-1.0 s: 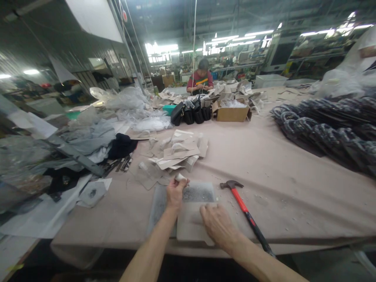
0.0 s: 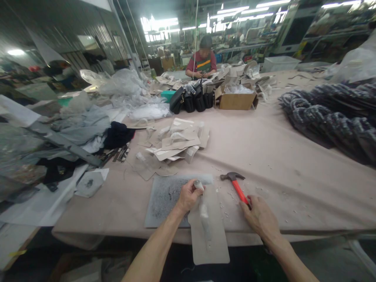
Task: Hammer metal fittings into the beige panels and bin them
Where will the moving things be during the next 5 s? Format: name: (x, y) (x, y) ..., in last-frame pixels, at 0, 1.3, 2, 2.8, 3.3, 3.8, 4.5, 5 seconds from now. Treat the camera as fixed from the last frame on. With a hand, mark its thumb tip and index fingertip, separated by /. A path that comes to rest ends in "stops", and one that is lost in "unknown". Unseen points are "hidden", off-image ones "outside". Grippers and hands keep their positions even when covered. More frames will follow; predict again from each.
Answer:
red-handled claw hammer: (244, 199) (242, 190) (239, 200) (240, 196) stops
cylindrical metal punch: (198, 186) (202, 190) (203, 190) (185, 181) (181, 185) (176, 189) (181, 187) (178, 188)
beige panel with wrapped handle: hidden hidden hidden hidden hidden hidden (175, 143) (204, 200)
left hand: (204, 189)/(202, 186) (203, 194)/(204, 195) (205, 196)/(209, 194) (193, 181)/(192, 182) unknown
right hand: (242, 200)/(246, 200) (238, 200)/(245, 210) (238, 208)/(244, 214) unknown

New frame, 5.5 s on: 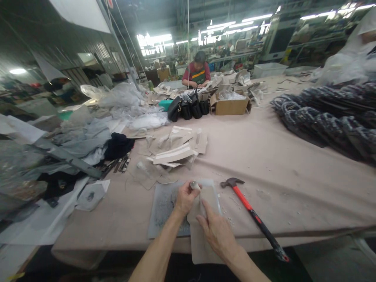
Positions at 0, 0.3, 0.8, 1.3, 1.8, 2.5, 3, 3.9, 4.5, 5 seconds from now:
red-handled claw hammer: (247, 206) (245, 203) (246, 206) (241, 196) (247, 192) (250, 204) (250, 204) (248, 200) (242, 196) (245, 180)
cylindrical metal punch: (194, 186) (195, 188) (197, 187) (201, 192) (201, 192) (201, 191) (179, 175) (197, 185) (201, 185) (202, 188)
left hand: (200, 190)/(199, 187) (201, 190)/(201, 188) (202, 191)/(203, 188) (203, 196)/(206, 193) (203, 195)/(205, 194) (206, 196)/(205, 192) (188, 179)/(185, 175) (203, 187)/(202, 185) (205, 190)/(205, 189) (205, 193)/(206, 192)
right hand: (201, 215)/(202, 200) (234, 204)/(237, 197) (251, 215)/(251, 214) (235, 202)/(241, 211) (240, 197)/(242, 205) (226, 216)/(209, 200) (212, 210)/(211, 209) (243, 201)/(249, 199) (235, 193)/(238, 198) (240, 187)/(247, 196)

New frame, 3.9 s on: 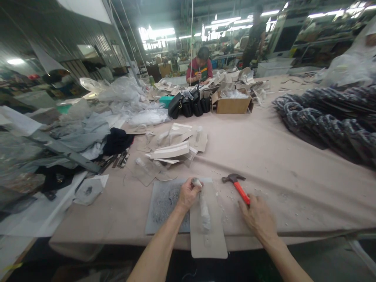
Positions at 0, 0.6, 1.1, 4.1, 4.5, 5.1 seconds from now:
red-handled claw hammer: (246, 199) (240, 196) (245, 179) (235, 191) stops
cylindrical metal punch: (196, 183) (200, 183) (201, 186) (171, 195) (172, 194) hidden
beige panel with wrapped handle: (172, 151) (172, 151) (172, 151) (163, 151) (164, 150) (169, 150)
left hand: (202, 185)/(201, 183) (203, 188)/(204, 187) (203, 191)/(204, 189) (174, 197)/(175, 192) (174, 195)/(173, 191) unknown
right hand: (241, 200)/(247, 198) (234, 192)/(236, 197) (239, 186)/(245, 195) (169, 161)/(169, 153) (177, 148)/(177, 145) (200, 134)/(202, 134)

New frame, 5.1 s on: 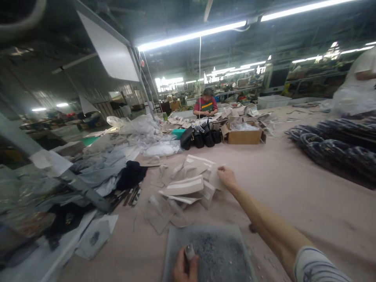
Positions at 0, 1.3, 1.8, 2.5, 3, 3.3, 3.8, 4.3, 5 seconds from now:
red-handled claw hammer: (279, 258) (279, 258) (279, 258) (279, 258) (294, 277) (299, 252) (358, 259) (295, 274) (299, 274)
cylindrical metal punch: hidden (190, 242) (202, 237) (221, 237) (225, 239) (229, 245) (228, 243) (228, 245) (230, 241)
beige panel with wrapped handle: (217, 177) outside outside outside outside outside outside outside outside
right hand: (217, 170)/(218, 169) outside/(297, 278) outside/(228, 264) (268, 274)/(267, 261) outside (291, 261)/(299, 278) (324, 273)/(327, 281) outside outside

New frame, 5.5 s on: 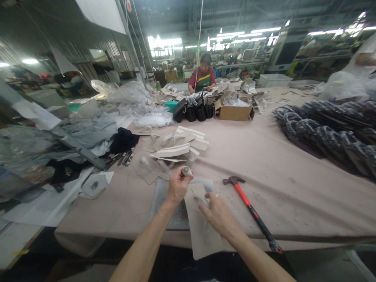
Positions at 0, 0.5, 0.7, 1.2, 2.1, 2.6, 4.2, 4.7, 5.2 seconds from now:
red-handled claw hammer: (248, 204) (248, 204) (248, 204) (246, 201) (235, 179) (234, 199) hidden (244, 203) (244, 203)
cylindrical metal punch: (186, 172) (195, 182) (194, 184) (196, 184) (200, 188) (200, 189) (168, 192) (170, 194) (173, 192)
beige panel with wrapped handle: (202, 219) (204, 217) (204, 219) (204, 219) (204, 219) (204, 221) outside hidden hidden
left hand: (192, 175)/(190, 170) (201, 186)/(200, 182) (200, 186)/(199, 184) (201, 187)/(200, 185) (201, 192)/(203, 191) (201, 193)/(205, 187) (172, 194)/(169, 187) (173, 192)/(174, 188) (175, 191)/(175, 188)
right hand: (203, 203)/(205, 197) (199, 209)/(203, 200) (208, 201)/(210, 197) (247, 206)/(250, 206) (233, 185)/(237, 192) (233, 202)/(235, 208) outside/(70, 277) (170, 168)/(169, 167) (181, 151)/(179, 151)

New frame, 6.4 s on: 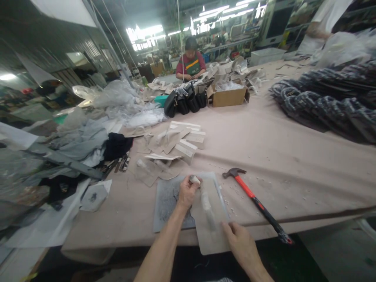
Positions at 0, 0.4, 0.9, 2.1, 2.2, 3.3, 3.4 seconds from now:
cylindrical metal punch: (194, 180) (197, 181) (200, 182) (200, 185) (201, 185) (200, 179) (201, 179)
left hand: (200, 182)/(199, 179) (202, 184)/(201, 180) (203, 187)/(205, 184) (204, 189)/(205, 188) (204, 189)/(205, 187) (206, 182)/(204, 177) (207, 182)/(206, 178)
right hand: (224, 221)/(227, 236) (254, 203)/(258, 202) (239, 199)/(243, 202) (249, 196)/(251, 198) (248, 196)/(246, 193) (207, 207)/(209, 198) (208, 205)/(210, 196)

